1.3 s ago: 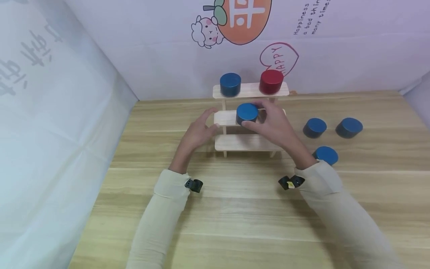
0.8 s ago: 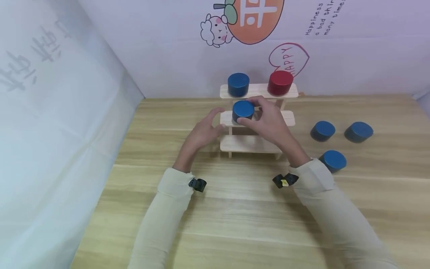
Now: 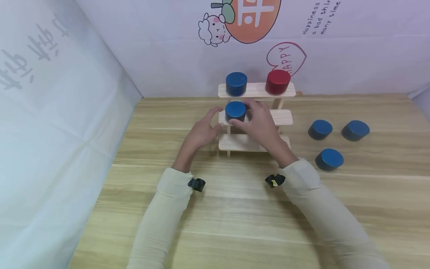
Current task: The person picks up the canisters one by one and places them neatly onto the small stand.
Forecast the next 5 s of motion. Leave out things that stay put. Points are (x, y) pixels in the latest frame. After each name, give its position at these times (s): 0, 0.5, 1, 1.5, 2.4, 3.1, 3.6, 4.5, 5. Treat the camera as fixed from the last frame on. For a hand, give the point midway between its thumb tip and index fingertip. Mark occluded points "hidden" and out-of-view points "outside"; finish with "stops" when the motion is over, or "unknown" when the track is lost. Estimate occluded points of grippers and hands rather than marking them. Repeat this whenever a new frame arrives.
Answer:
right hand: (238, 112) (246, 114) (264, 113) (288, 117) (314, 128) (351, 142) (369, 144) (367, 156) (346, 158)

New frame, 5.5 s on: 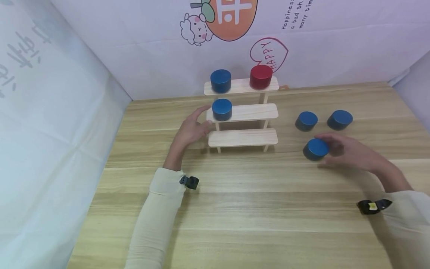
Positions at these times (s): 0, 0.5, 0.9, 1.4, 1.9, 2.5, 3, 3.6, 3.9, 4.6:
blue round canister: (316, 149) (315, 150) (311, 142) (299, 130) (287, 125) (275, 112) (267, 106) (261, 107) stops
right hand: (322, 149) (321, 150) (318, 142) (306, 129) (293, 124) (281, 111) (272, 105) (265, 105) (266, 106) (287, 118)

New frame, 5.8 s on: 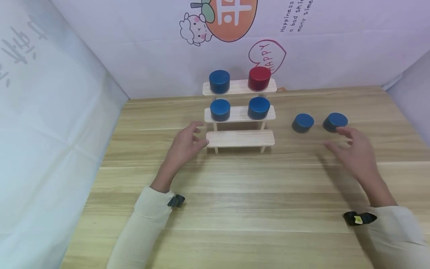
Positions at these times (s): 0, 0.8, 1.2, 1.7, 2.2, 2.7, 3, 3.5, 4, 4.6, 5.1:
blue round canister: (335, 123) (335, 123) (335, 123) (335, 123) (335, 123) (335, 123) (333, 121) (331, 121) (333, 122) (331, 124) (325, 126)
right hand: (336, 134) (354, 129) (357, 125) (356, 121) (350, 121) (344, 121) (340, 120) (337, 119) (340, 121) (336, 121) (330, 125)

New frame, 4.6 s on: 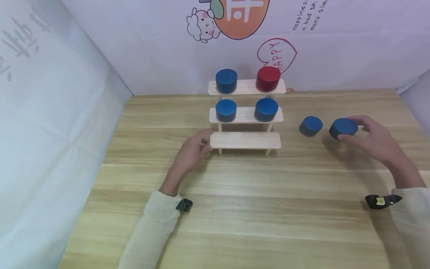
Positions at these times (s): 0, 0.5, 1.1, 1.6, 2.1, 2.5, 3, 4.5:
blue round canister: (343, 129) (337, 132) (320, 136) (304, 138) (289, 140) (280, 141) (268, 138) (233, 138)
right hand: (347, 125) (341, 129) (324, 135) (307, 138) (293, 139) (284, 140) (271, 136) (236, 137)

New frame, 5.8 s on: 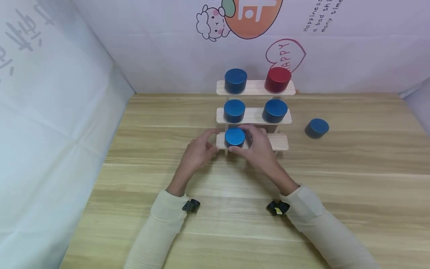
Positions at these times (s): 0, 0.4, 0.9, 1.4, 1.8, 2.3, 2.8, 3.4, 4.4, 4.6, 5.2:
right hand: (238, 137) (240, 138) (251, 140) (270, 143) (282, 143) (304, 140) (322, 137) (340, 135) (341, 131) (338, 131) (327, 127)

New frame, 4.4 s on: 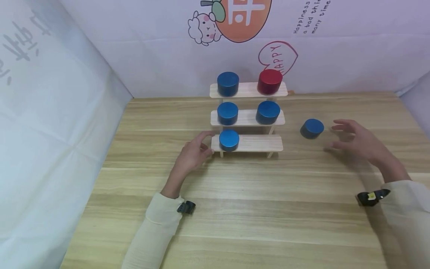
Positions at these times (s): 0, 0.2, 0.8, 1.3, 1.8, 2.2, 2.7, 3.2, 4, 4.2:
blue round canister: (312, 129) (312, 129) (312, 129) (312, 128) (314, 130) (318, 131) (321, 131) (315, 133) (291, 138) (288, 139)
right hand: (336, 131) (333, 130) (322, 127) (316, 127) (318, 128) (322, 129) (325, 129) (319, 131) (296, 137) (292, 138)

